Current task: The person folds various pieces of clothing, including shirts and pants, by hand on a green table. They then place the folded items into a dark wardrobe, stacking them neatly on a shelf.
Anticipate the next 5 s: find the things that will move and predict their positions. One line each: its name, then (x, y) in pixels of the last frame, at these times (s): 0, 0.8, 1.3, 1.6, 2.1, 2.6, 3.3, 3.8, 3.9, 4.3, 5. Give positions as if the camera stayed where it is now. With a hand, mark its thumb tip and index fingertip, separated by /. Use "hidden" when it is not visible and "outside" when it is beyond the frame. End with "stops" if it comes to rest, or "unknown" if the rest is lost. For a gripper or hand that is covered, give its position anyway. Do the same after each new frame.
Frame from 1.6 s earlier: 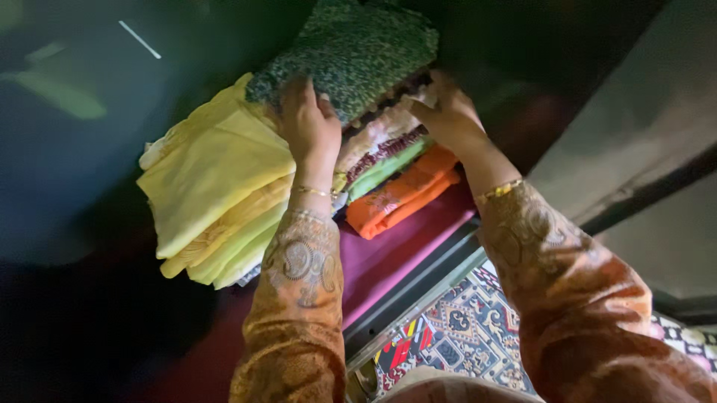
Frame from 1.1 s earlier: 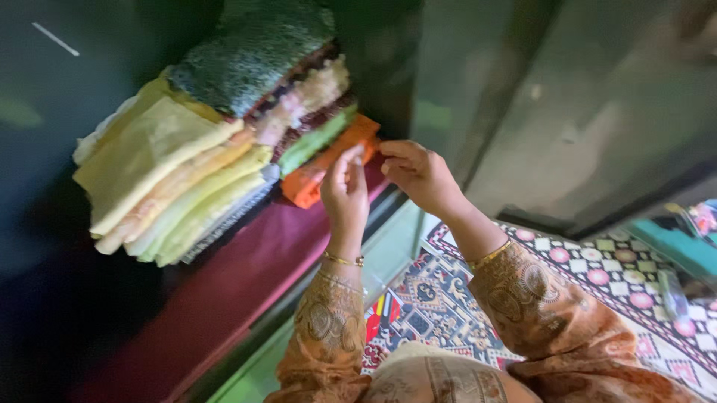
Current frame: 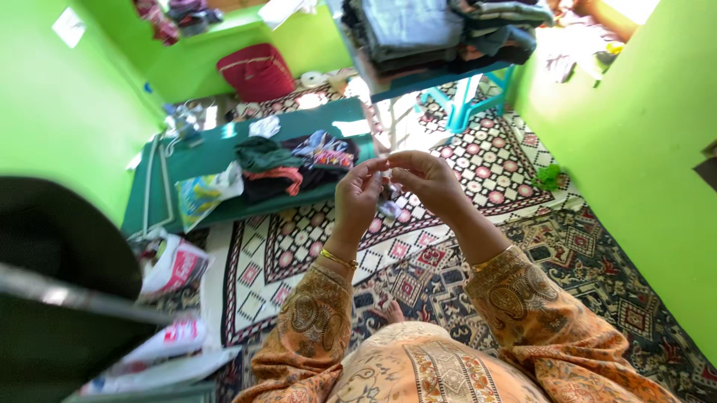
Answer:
black dotted folded cloth: (493, 3) (493, 3) (493, 3) outside outside outside (308, 112) (248, 337) (224, 387) outside outside
left hand: (379, 171)/(385, 159) (469, 41)/(477, 35) outside outside outside outside (308, 156)/(316, 123) outside outside outside outside
right hand: (394, 173)/(388, 161) (523, 10)/(519, 8) outside outside outside outside (345, 45)/(316, 34) (249, 303)/(209, 303) (218, 365)/(172, 368) outside outside

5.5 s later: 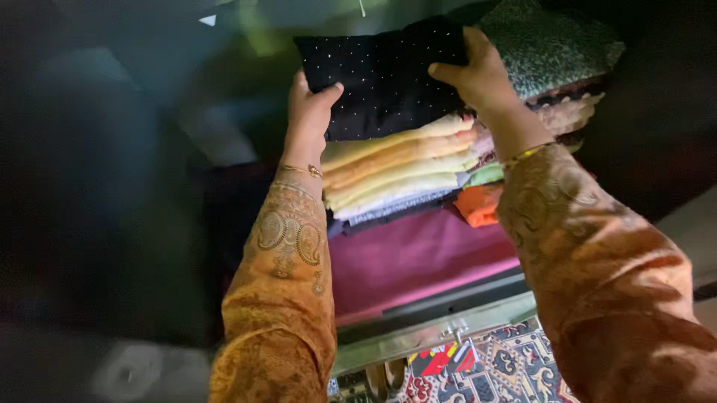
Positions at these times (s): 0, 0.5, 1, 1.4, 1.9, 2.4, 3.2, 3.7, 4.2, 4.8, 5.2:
black dotted folded cloth: (384, 81) (391, 94) (385, 82) stops
left hand: (341, 88)/(328, 65) (349, 111)/(332, 82) (369, 127)/(367, 106) (537, 199)/(546, 186) outside outside unknown
right hand: (434, 71)/(452, 32) (426, 89)/(453, 59) (453, 138)/(461, 119) (551, 214)/(558, 201) outside outside unknown

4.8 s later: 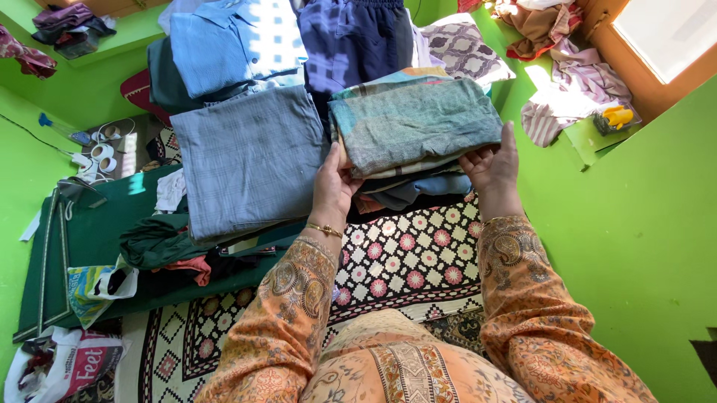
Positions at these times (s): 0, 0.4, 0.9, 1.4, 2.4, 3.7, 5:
grey-green multicolour folded cloth: (414, 124) (421, 134) (412, 144) (395, 130) outside hidden hidden
left hand: (334, 145)/(348, 145) (344, 142)/(352, 148) (358, 147)/(360, 148) (313, 161)/(312, 152) outside unknown
right hand: (508, 124)/(487, 128) (531, 111)/(488, 112) (470, 112)/(464, 112) (455, 107)/(448, 96) outside unknown

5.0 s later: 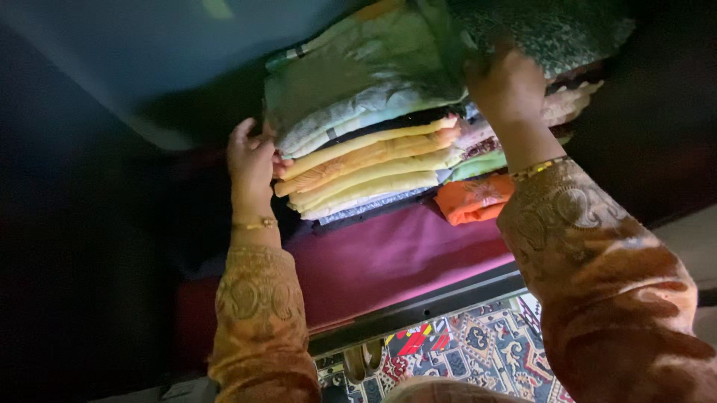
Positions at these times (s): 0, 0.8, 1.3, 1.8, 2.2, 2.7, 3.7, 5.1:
grey-green multicolour folded cloth: (364, 76) (412, 73) stops
left hand: (273, 134)/(256, 120) (589, 221)/(598, 207) outside outside unknown
right hand: (472, 67)/(494, 48) (641, 235)/(635, 217) outside unknown

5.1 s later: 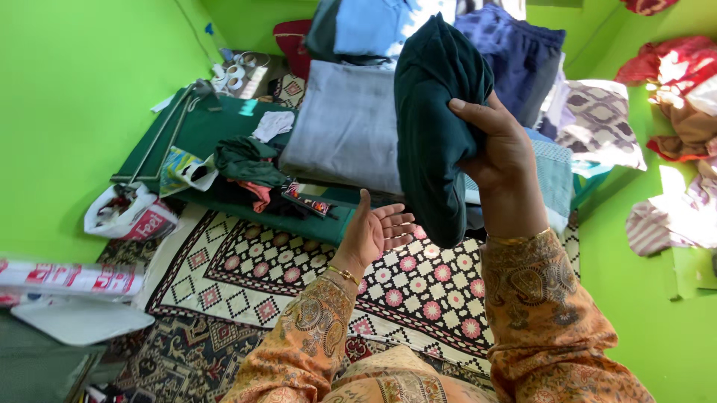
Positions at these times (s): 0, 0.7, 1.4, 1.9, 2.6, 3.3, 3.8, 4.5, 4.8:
dark green folded garment: (440, 123) (120, 287) outside outside hidden hidden hidden hidden hidden
left hand: (362, 191)/(404, 206) outside outside unknown
right hand: (457, 103)/(451, 66) (63, 281)/(50, 261) outside outside unknown

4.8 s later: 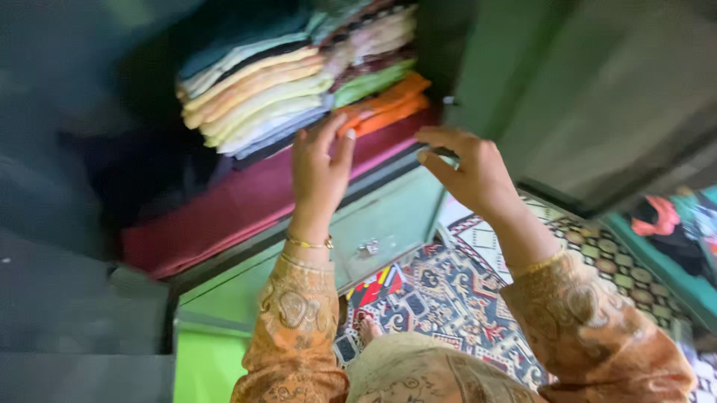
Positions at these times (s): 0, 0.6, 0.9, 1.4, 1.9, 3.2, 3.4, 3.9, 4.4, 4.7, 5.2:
left hand: (352, 130)/(345, 114) (691, 205)/(683, 183) outside outside outside unknown
right hand: (425, 154)/(423, 132) outside outside outside outside unknown

